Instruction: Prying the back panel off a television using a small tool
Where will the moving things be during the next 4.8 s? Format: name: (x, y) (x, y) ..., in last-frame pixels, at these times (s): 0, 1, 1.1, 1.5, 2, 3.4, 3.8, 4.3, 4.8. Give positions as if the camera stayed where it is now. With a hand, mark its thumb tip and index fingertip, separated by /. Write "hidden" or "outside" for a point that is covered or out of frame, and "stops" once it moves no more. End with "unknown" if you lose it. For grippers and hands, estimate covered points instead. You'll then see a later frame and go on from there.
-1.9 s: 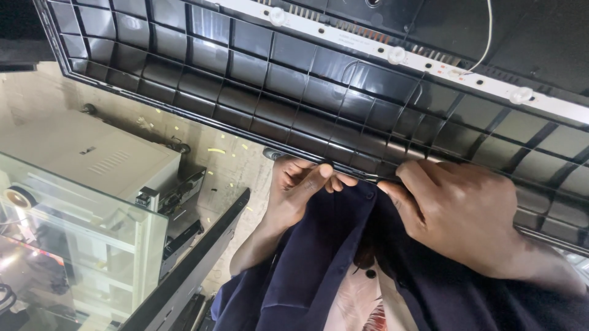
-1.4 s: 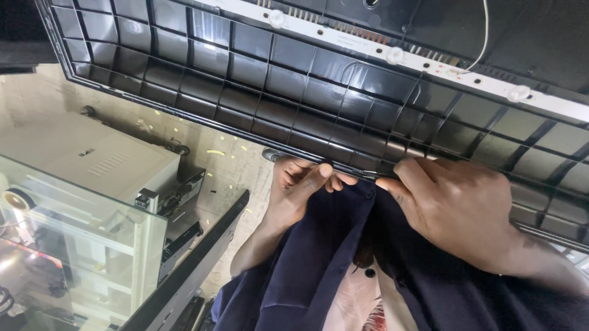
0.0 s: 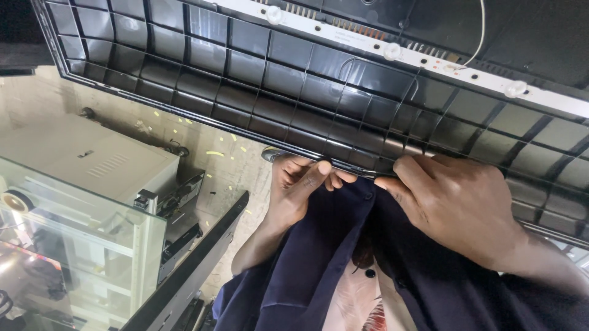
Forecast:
metal tweezers: (383, 175) (397, 159) (400, 159) (422, 155) (424, 157) (382, 179) (379, 177) (374, 171) (389, 175)
left hand: (329, 164)/(341, 183) (346, 170)/(363, 168) (344, 171)/(362, 174) (336, 165)/(355, 176) (335, 166)/(354, 175) (305, 154)/(333, 167) (257, 122)/(275, 112) (261, 122)/(277, 97) (262, 127)/(276, 109)
right hand: (381, 179)/(415, 185) (393, 169)/(421, 167) (396, 168)/(425, 169) (413, 163)/(437, 156) (412, 164)/(439, 159) (380, 178)/(408, 188) (379, 185)/(397, 180) (379, 174)/(400, 174) (393, 161)/(402, 172)

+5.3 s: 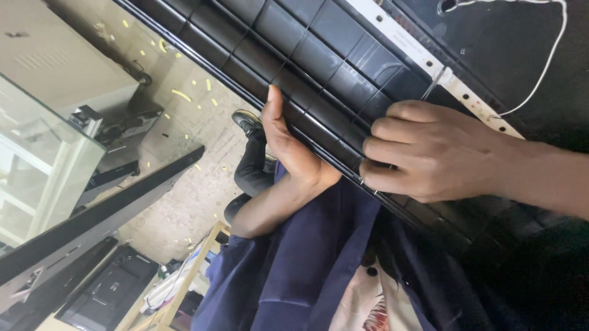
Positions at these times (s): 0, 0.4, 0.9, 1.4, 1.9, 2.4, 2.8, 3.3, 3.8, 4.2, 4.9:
black plastic TV back panel: (414, 75) (416, 72) (415, 67) (417, 64) (417, 63) (418, 61) (415, 62) (411, 63) (411, 63) (413, 62) (423, 61)
metal tweezers: (405, 131) (404, 127) (395, 121) (398, 118) (397, 117) (406, 121) (405, 179) (406, 182) (397, 192) (401, 202) (406, 170)
left hand: (270, 90)/(303, 80) (271, 89)/(305, 83) (270, 85)/(308, 79) (268, 83)/(312, 78) (271, 82)/(309, 76) (272, 82)/(306, 84) (276, 83)/(304, 81) (278, 82)/(303, 79) (279, 82)/(304, 78) (278, 83)/(306, 78) (279, 83)/(300, 67)
right hand: (372, 160)/(376, 164) (370, 161)/(396, 172) (370, 152)/(393, 166) (374, 141)/(393, 162) (373, 146)/(398, 165) (388, 149)/(388, 160) (379, 183)/(380, 181) (377, 186)/(377, 185) (384, 187)/(385, 185) (393, 194)/(396, 194) (407, 188)/(407, 174)

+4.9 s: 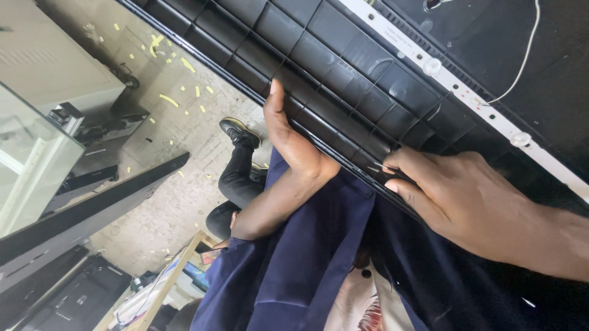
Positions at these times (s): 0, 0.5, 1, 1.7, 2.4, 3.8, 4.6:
metal tweezers: (390, 172) (376, 176) (369, 177) (371, 174) (374, 176) (378, 174) (385, 186)
left hand: (275, 85)/(295, 72) (274, 87)/(293, 77) (284, 94)/(296, 81) (287, 94)/(295, 80) (288, 96)/(293, 80) (286, 95)/(300, 83) (283, 92)/(293, 78)
right hand: (391, 189)/(390, 176) (377, 187)/(386, 186) (370, 188)/(384, 188) (372, 186)/(386, 186) (375, 188)/(389, 190) (375, 185)/(389, 185) (396, 193)/(402, 192)

